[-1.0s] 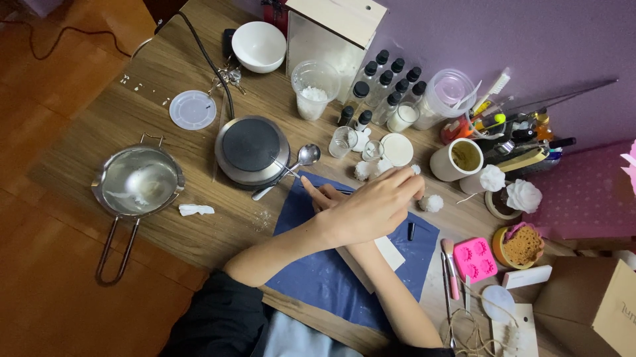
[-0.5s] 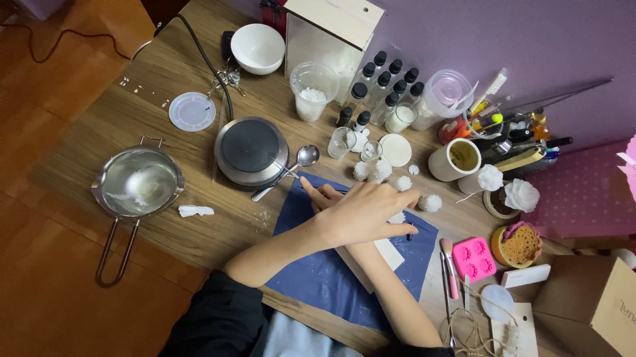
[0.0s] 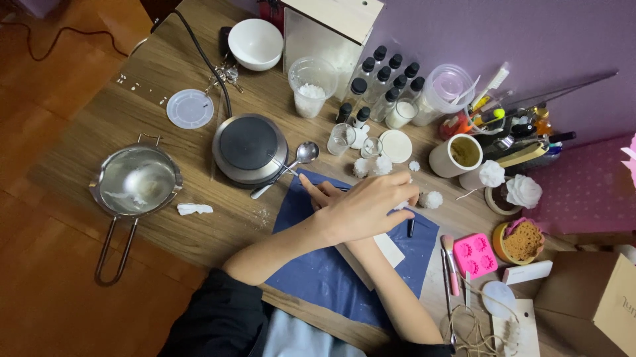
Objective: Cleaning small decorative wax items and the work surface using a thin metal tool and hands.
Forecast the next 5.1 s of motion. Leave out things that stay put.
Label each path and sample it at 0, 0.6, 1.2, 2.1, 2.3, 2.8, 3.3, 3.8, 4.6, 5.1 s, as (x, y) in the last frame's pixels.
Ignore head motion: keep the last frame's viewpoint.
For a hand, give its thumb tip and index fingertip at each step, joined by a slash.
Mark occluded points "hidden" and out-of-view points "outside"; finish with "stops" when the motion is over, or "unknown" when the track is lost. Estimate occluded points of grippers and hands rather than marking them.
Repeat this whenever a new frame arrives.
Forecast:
white wax flower: (400, 206) (408, 209) (415, 201) (415, 197) (410, 192) (408, 187) (412, 192) (411, 193) (412, 202) (408, 197)
thin metal tool: (292, 172) (292, 171) (294, 174) hidden hidden (454, 232) (443, 225) (439, 222) (440, 223) (440, 228)
left hand: (410, 210)/(413, 203) (408, 219)/(425, 190) (417, 215)/(435, 190) (423, 206)/(445, 185) (422, 203)/(429, 178) (416, 196)/(428, 164) (418, 195)/(430, 170) (418, 198)/(428, 172) (417, 202)/(429, 180) (415, 200)/(424, 177)
right hand: (310, 199)/(302, 177) (318, 207)/(305, 177) (315, 205)/(303, 178) (515, 201)/(515, 181) (531, 242)/(528, 232) (481, 241)/(473, 231) (475, 232)/(459, 227) (470, 229)/(454, 225) stops

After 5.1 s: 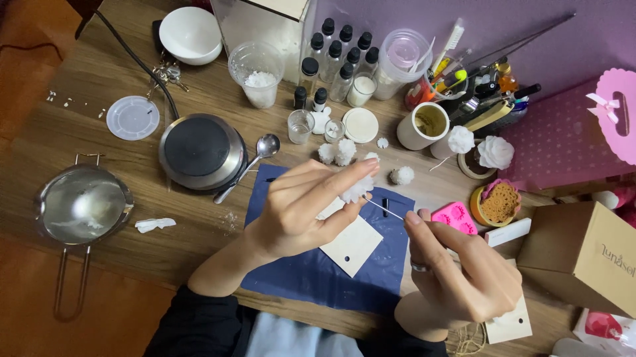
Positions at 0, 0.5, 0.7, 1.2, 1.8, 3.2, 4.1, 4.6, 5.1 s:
white wax flower: (357, 188) (359, 190) (360, 192) (362, 192) hidden (359, 167) (371, 170) (369, 169) (356, 152)
thin metal tool: (396, 215) (395, 215) (396, 216) (395, 213) (389, 206) (392, 198) (403, 205) (401, 201) (386, 193)
left hand: (366, 190)/(368, 165) (366, 191)/(370, 167) (368, 190)/(371, 169) (365, 187)/(371, 167) (356, 173)/(365, 161) (358, 171)/(361, 148) (365, 185)/(368, 164) (365, 182)/(368, 162) (356, 166)/(352, 146)
right hand: (426, 213)/(411, 216) (433, 216)/(410, 215) (428, 216)/(411, 215) (429, 212)/(410, 212) (415, 212)/(402, 205) (408, 207)/(407, 206) (421, 221)/(417, 210) (417, 212)/(410, 203) (389, 201)/(398, 187)

